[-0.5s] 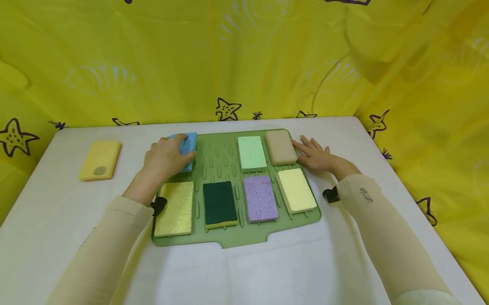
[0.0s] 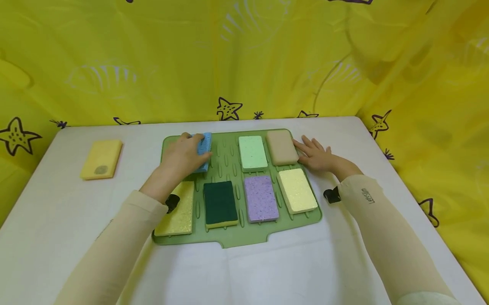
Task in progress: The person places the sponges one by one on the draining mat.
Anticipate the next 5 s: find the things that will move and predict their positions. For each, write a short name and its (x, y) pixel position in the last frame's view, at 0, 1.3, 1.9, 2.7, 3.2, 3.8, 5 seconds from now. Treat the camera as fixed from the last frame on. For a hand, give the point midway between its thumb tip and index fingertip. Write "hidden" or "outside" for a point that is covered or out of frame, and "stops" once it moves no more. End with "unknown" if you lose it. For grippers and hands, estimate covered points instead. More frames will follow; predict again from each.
blue sponge: (198, 152) (218, 157) stops
left hand: (209, 144) (229, 154) (221, 146) (187, 141) (153, 141) (126, 147) (116, 153)

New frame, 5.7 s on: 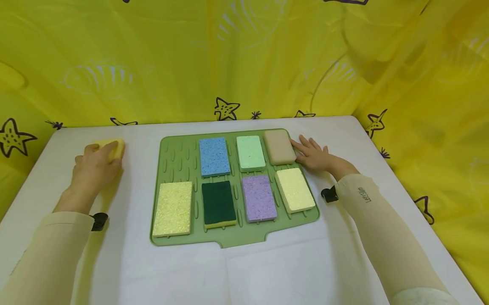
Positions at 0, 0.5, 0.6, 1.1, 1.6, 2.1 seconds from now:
yellow sponge with a gray spot: (106, 158) (118, 156) (119, 155) (132, 154) (153, 154) (169, 155)
left hand: (119, 150) (129, 147) (131, 146) (144, 146) (163, 148) (179, 147)

